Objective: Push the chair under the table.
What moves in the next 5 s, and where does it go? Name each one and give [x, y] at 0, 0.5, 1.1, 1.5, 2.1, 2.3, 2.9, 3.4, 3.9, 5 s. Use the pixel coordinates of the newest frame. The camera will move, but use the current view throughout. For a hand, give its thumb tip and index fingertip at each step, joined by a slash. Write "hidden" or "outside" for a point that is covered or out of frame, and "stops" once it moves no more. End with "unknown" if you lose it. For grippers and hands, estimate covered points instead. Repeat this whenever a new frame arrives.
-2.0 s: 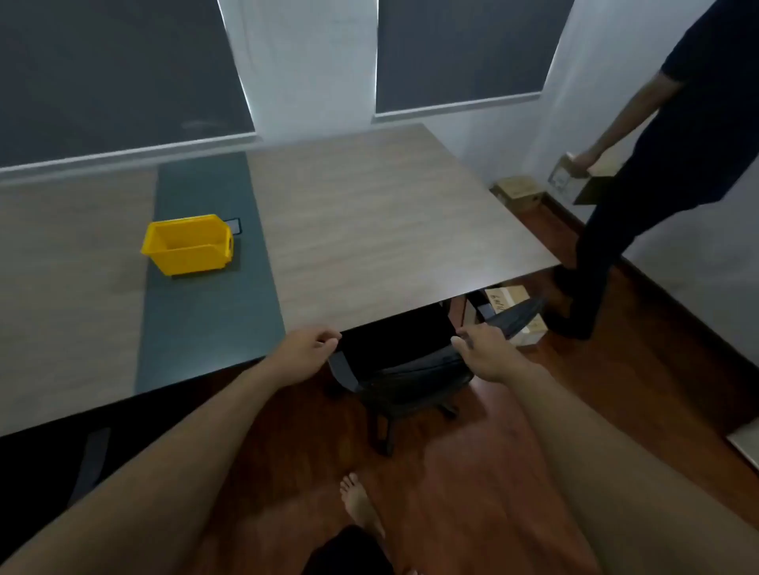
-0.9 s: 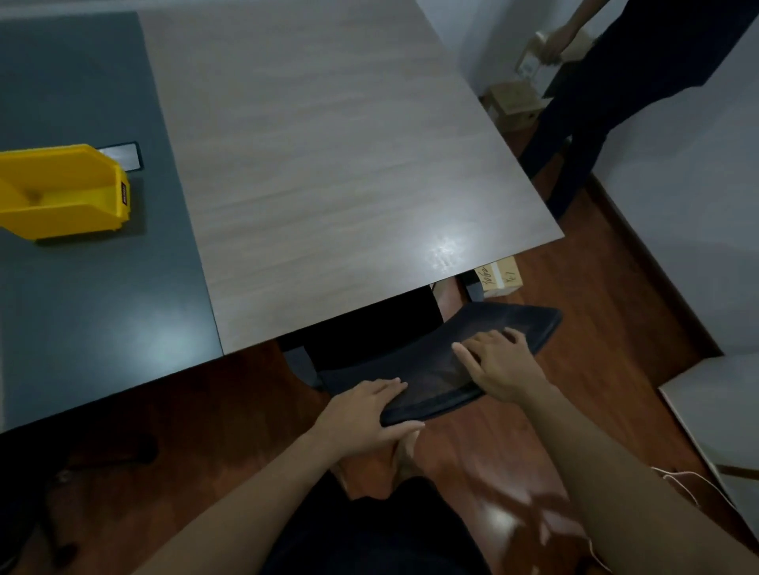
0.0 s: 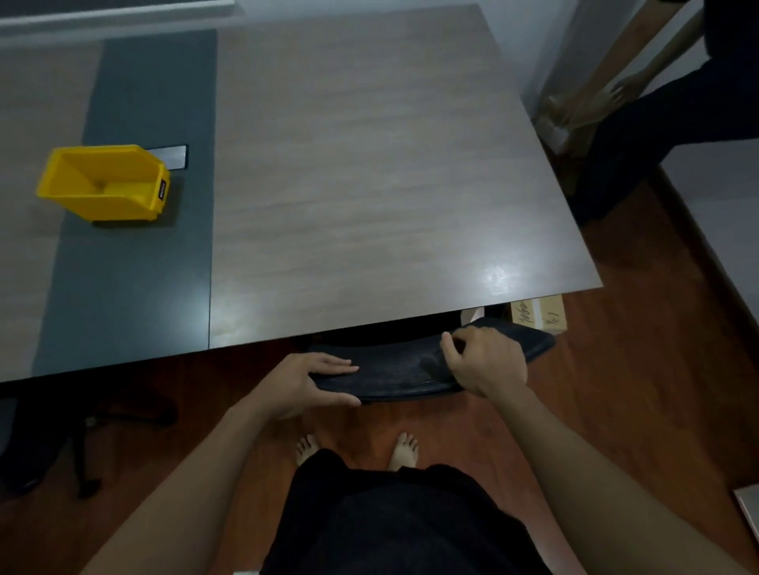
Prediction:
black mesh office chair: [415, 362] [407, 367] [452, 323] stops
black mesh office chair: [36, 439] [36, 439] [36, 439] [36, 439] [36, 439] [36, 439] [36, 439] outside outside outside
left hand: [359, 403]/[362, 367] [348, 403]/[334, 367] [139, 451]/[140, 422] outside outside outside outside outside outside outside
right hand: [447, 332]/[457, 350] [445, 338]/[453, 355] [288, 351]/[307, 348] [93, 410]/[134, 398] outside outside outside outside outside outside

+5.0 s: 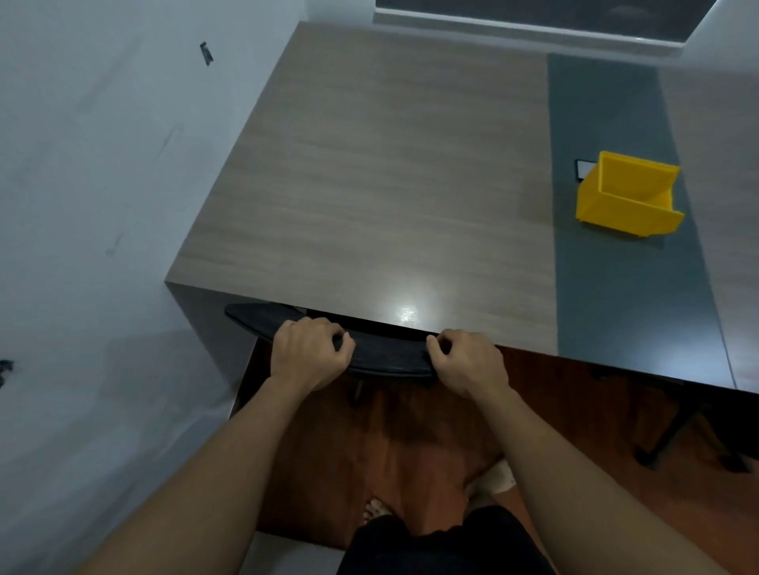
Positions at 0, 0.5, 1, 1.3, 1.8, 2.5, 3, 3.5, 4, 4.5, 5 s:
black mesh office chair: [356, 350] [350, 345] [353, 334] [347, 344] stops
long wooden table with grey stripe: [623, 202] [623, 202] [623, 202] [623, 202] [623, 202] [623, 202] [623, 202] [623, 202] [615, 215] [619, 206] [625, 195]
left hand: [345, 334]/[336, 342] [338, 329]/[327, 339] [384, 353]/[366, 328] [470, 412]/[446, 373] [674, 532]/[627, 470] [696, 453]/[662, 415] [650, 360]/[627, 336] [625, 342]/[602, 313] [606, 344]/[598, 312] [603, 335]/[596, 301] [603, 319]/[595, 286]
right hand: [430, 336]/[439, 351] [423, 330]/[436, 349] [472, 357]/[485, 346] [579, 417]/[583, 417] outside outside [734, 372]/[729, 358] [671, 351]/[678, 327] [666, 352]/[682, 323] [662, 342]/[680, 313] [659, 325]/[677, 297]

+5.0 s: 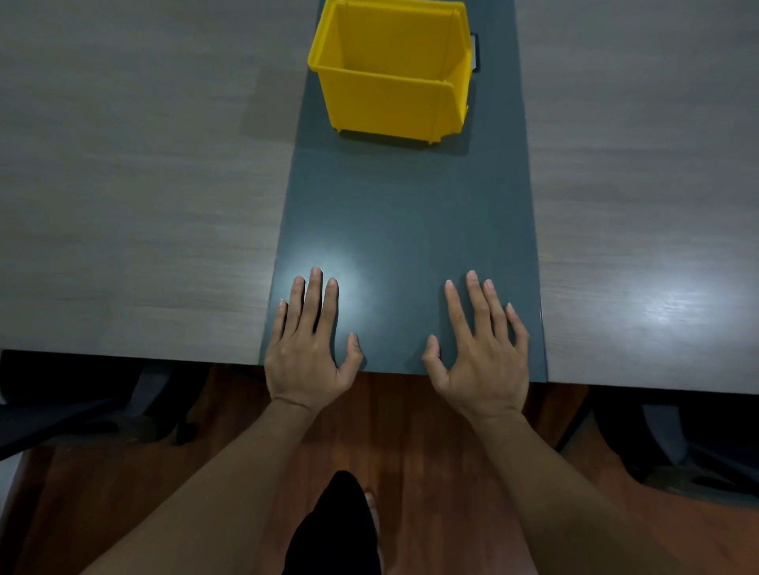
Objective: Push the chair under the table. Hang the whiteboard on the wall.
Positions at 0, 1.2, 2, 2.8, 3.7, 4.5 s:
long wooden table with grey stripe: [409, 107] [91, 97] stops
left hand: [349, 334]/[324, 281] [275, 334]/[263, 287] unknown
right hand: [437, 336]/[462, 282] [434, 351]/[483, 297] [245, 561]/[357, 340] unknown

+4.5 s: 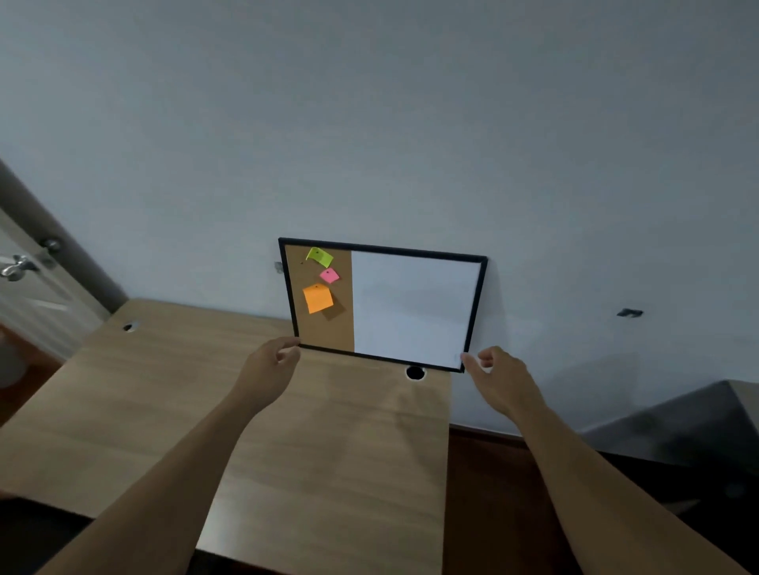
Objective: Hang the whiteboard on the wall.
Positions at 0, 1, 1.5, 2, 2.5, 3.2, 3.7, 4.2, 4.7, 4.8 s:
black-framed whiteboard with cork panel: [382, 306] [372, 292] [368, 305] [396, 349] [499, 408] [703, 390] outside outside outside outside
left hand: [297, 349]/[300, 342] [303, 278]/[298, 273] [281, 280]/[294, 280] [304, 303]/[313, 313] [375, 333]/[378, 344] [510, 314]/[501, 328] [614, 274]/[601, 291] [672, 289]/[670, 299] [678, 292]/[661, 306] [685, 295]/[668, 310]
right hand: [464, 354]/[481, 357] [454, 305]/[468, 301] [459, 323]/[468, 319] [497, 360]/[516, 370] [681, 436]/[687, 453] outside outside outside outside outside

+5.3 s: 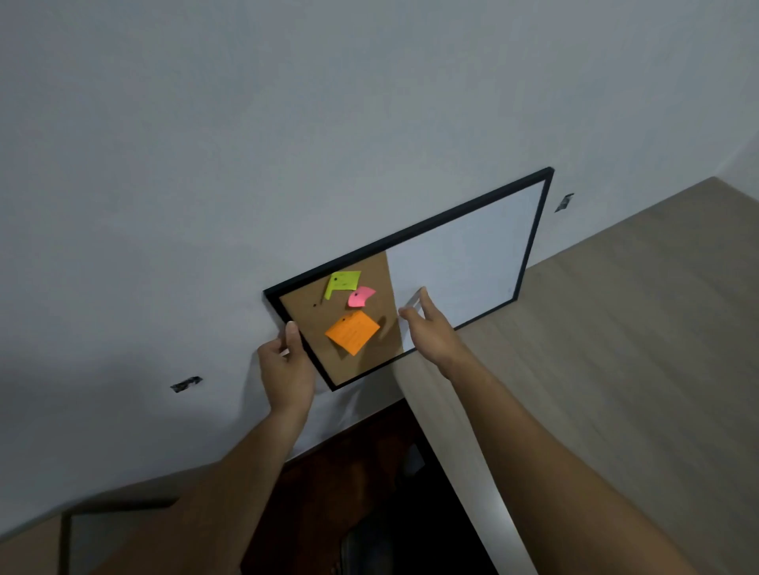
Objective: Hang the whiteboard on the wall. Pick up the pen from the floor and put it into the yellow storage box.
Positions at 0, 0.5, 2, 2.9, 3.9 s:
black-framed whiteboard with cork panel: [425, 285] [474, 263] [455, 312] hidden hidden
left hand: [289, 321]/[300, 357] [375, 343]/[357, 314] [476, 539]/[493, 538] unknown
right hand: [405, 303]/[425, 285] [442, 287]/[464, 271] outside unknown

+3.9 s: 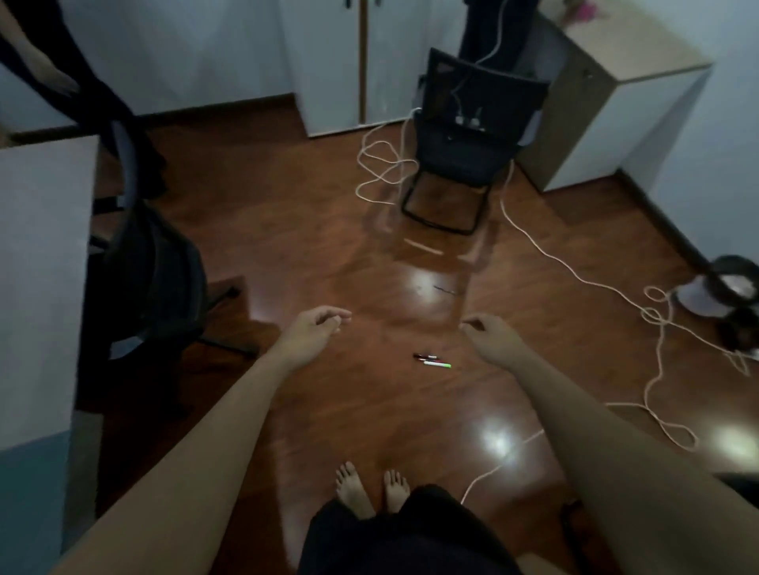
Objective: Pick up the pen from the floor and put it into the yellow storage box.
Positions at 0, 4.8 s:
black marker pen: [425, 357] [365, 365]
slim clear pen: [445, 289] [333, 298]
left hand: [339, 316]/[351, 315] [377, 350]/[373, 352]
right hand: [461, 330]/[462, 328] [359, 302]/[353, 296]

